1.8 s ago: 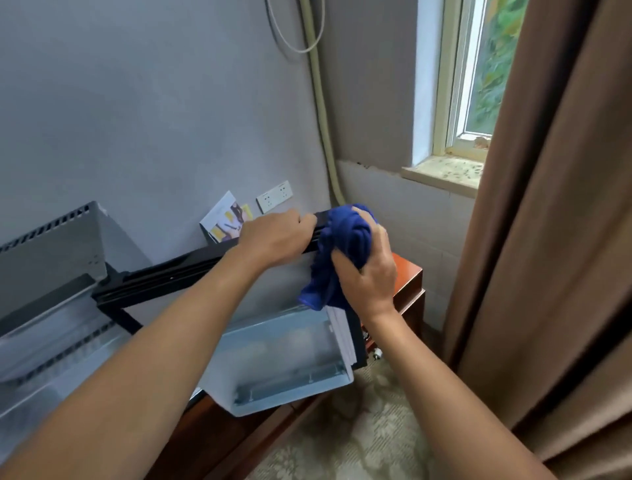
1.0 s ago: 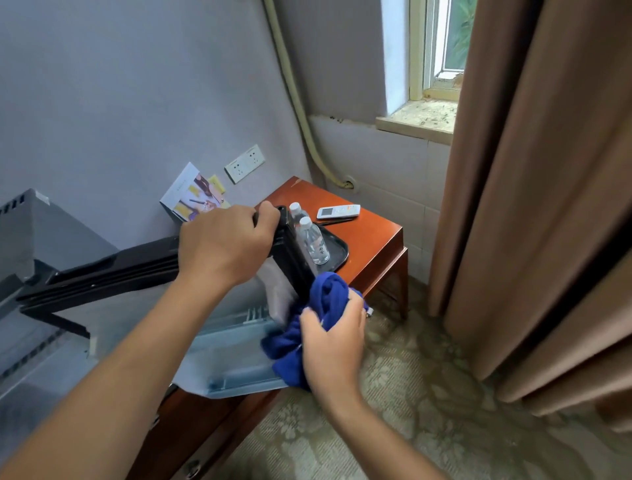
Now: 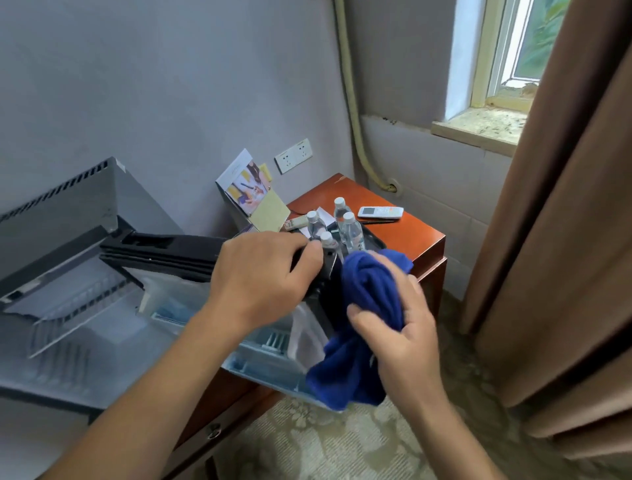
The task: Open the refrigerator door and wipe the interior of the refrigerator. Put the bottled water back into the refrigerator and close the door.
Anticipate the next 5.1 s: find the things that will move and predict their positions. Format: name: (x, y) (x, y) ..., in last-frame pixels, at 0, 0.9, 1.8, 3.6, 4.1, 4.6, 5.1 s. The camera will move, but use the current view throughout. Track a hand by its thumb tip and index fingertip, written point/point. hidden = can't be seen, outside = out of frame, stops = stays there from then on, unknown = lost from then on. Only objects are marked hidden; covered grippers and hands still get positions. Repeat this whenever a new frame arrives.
mini fridge door: (232, 312) (180, 403) outside (156, 310) stops
blue cloth: (360, 327) (313, 406) (131, 387) (265, 312) stops
clear water bottle: (328, 245) (328, 245) (328, 245) (328, 245) (329, 249) (309, 265) (115, 452)
left hand: (314, 238)/(286, 267) (189, 376)/(225, 358) outside (208, 326)/(199, 300) (320, 255)/(317, 236) (315, 277)/(318, 261) (141, 432)/(117, 418)
right hand: (354, 313)/(365, 256) (288, 457)/(309, 402) (49, 444)/(99, 397) (380, 286)/(374, 276) (316, 242)/(320, 226) (291, 255)/(299, 243) (73, 452)/(83, 427)

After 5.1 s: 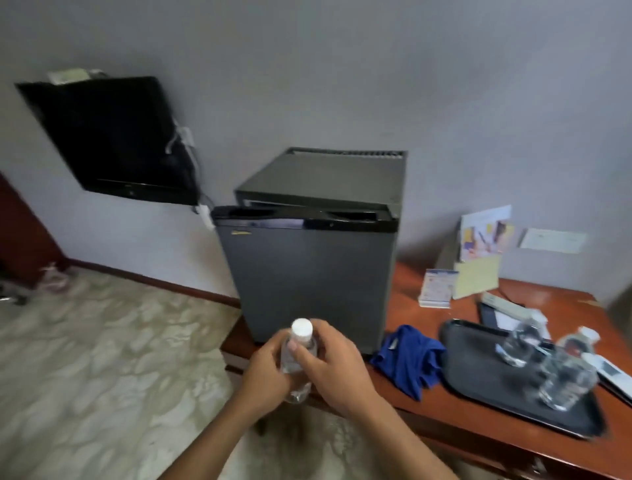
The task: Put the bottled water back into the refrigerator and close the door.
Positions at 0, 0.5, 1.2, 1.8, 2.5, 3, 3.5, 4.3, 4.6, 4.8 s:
mini fridge door: (308, 277) (301, 281) (365, 355) (472, 385) (472, 385) (472, 385) (472, 385) (389, 375) (360, 343) (360, 343)
clear water bottle: (298, 361) (172, 303) (162, 304) (228, 309) (282, 275) (304, 261) stops
left hand: (319, 367)/(309, 339) (177, 306)/(175, 286) (155, 310)/(160, 288) (225, 318)/(238, 294) (274, 283)/(278, 264) (262, 285)/(268, 264) (233, 287)/(242, 269) (251, 420)/(275, 359) outside outside
right hand: (291, 342)/(298, 328) (178, 233)/(213, 209) (205, 304)/(229, 301) (194, 294)/(219, 285) (288, 257)/(295, 261) (286, 259)/(306, 262) (259, 277)/(274, 269) (236, 433)/(262, 387) outside outside

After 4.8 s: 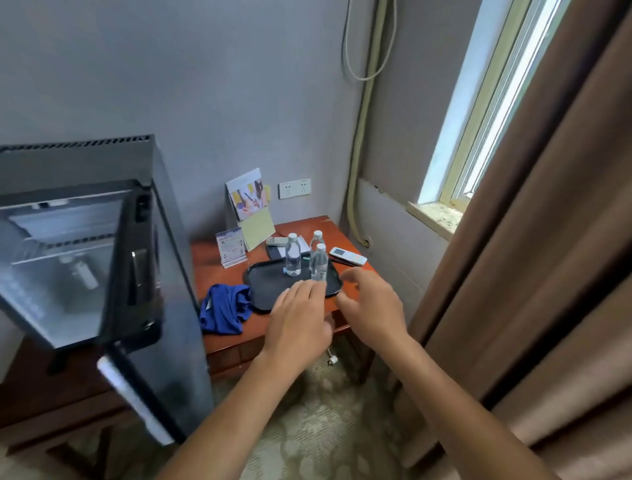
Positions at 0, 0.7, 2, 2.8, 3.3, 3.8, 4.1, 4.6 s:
clear water bottle: (319, 264) (319, 258) (241, 477) (88, 460) (69, 371) (106, 288) (115, 278) (112, 273)
left hand: (331, 308)/(328, 276) (316, 255)/(314, 247) outside/(240, 462) (71, 459)/(80, 421) (53, 359)/(65, 339) (62, 323)/(63, 292) (67, 343)/(74, 311) (60, 312)/(62, 297)
right hand: (337, 289)/(338, 274) (321, 250)/(319, 242) outside/(227, 447) (50, 457)/(58, 431) (40, 363)/(41, 355) (81, 274)/(96, 272) (101, 269)/(101, 266) (70, 286)/(89, 269)

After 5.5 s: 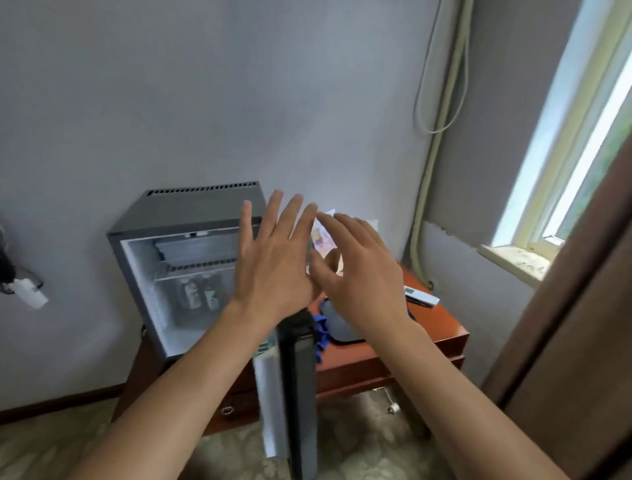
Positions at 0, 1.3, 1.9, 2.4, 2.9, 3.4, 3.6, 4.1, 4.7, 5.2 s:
clear water bottle: hidden (392, 280) (412, 272) (416, 224) (231, 213) (152, 307) (176, 312) (226, 290) stops
left hand: (323, 250)/(309, 205) (389, 284)/(389, 268) (408, 267)/(406, 252) (439, 224)/(420, 200) (236, 207)/(227, 174) (165, 299)/(158, 276) (178, 305)/(177, 284) (205, 306)/(207, 286) (198, 305)/(199, 280) (176, 277)/(174, 242)
right hand: (315, 248)/(323, 213) (393, 276)/(390, 270) (408, 255)/(409, 251) (410, 202)/(412, 183) (213, 185)/(215, 174) (142, 285)/(151, 279) (173, 293)/(179, 290) (226, 282)/(229, 286) (214, 279)/(231, 278) (180, 251)/(191, 233)

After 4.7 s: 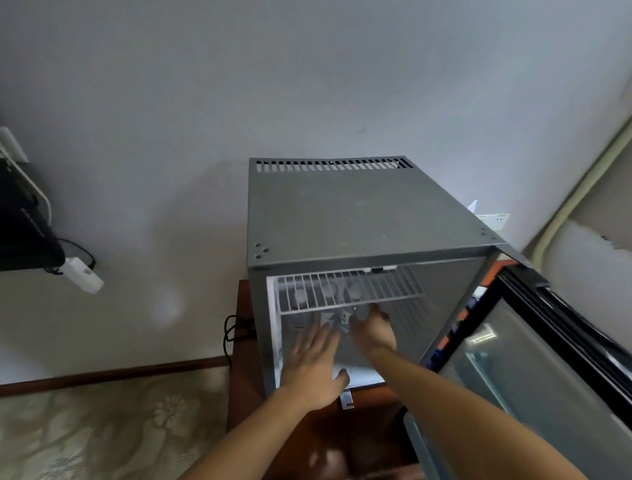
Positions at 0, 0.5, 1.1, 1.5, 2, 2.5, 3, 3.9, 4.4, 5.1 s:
clear water bottle: (518, 329) (518, 329) (518, 329) (518, 329) (518, 329) (516, 333) (590, 323) outside (379, 411) (382, 312)
left hand: (346, 365)/(339, 320) (433, 420)/(420, 336) outside outside outside/(615, 313) (539, 329)/(520, 302) (625, 327)/(617, 298) outside (389, 443)/(359, 372) (353, 344)/(355, 307)
right hand: (350, 312)/(367, 307) (459, 374)/(464, 322) outside outside outside (531, 310)/(539, 311) outside/(631, 297) outside (380, 381)/(393, 377) (365, 288)/(377, 297)

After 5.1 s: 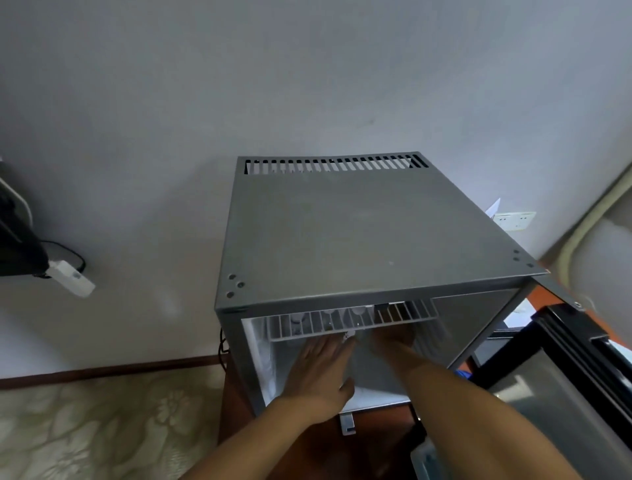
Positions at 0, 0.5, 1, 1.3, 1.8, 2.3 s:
mini fridge door: (553, 406) (553, 406) (559, 478) (538, 456) (389, 447) (364, 363)
left hand: (352, 372)/(355, 329) outside/(310, 432) unknown
right hand: (369, 302)/(382, 309) (369, 405)/(379, 393) outside outside outside (383, 390)/(402, 305)

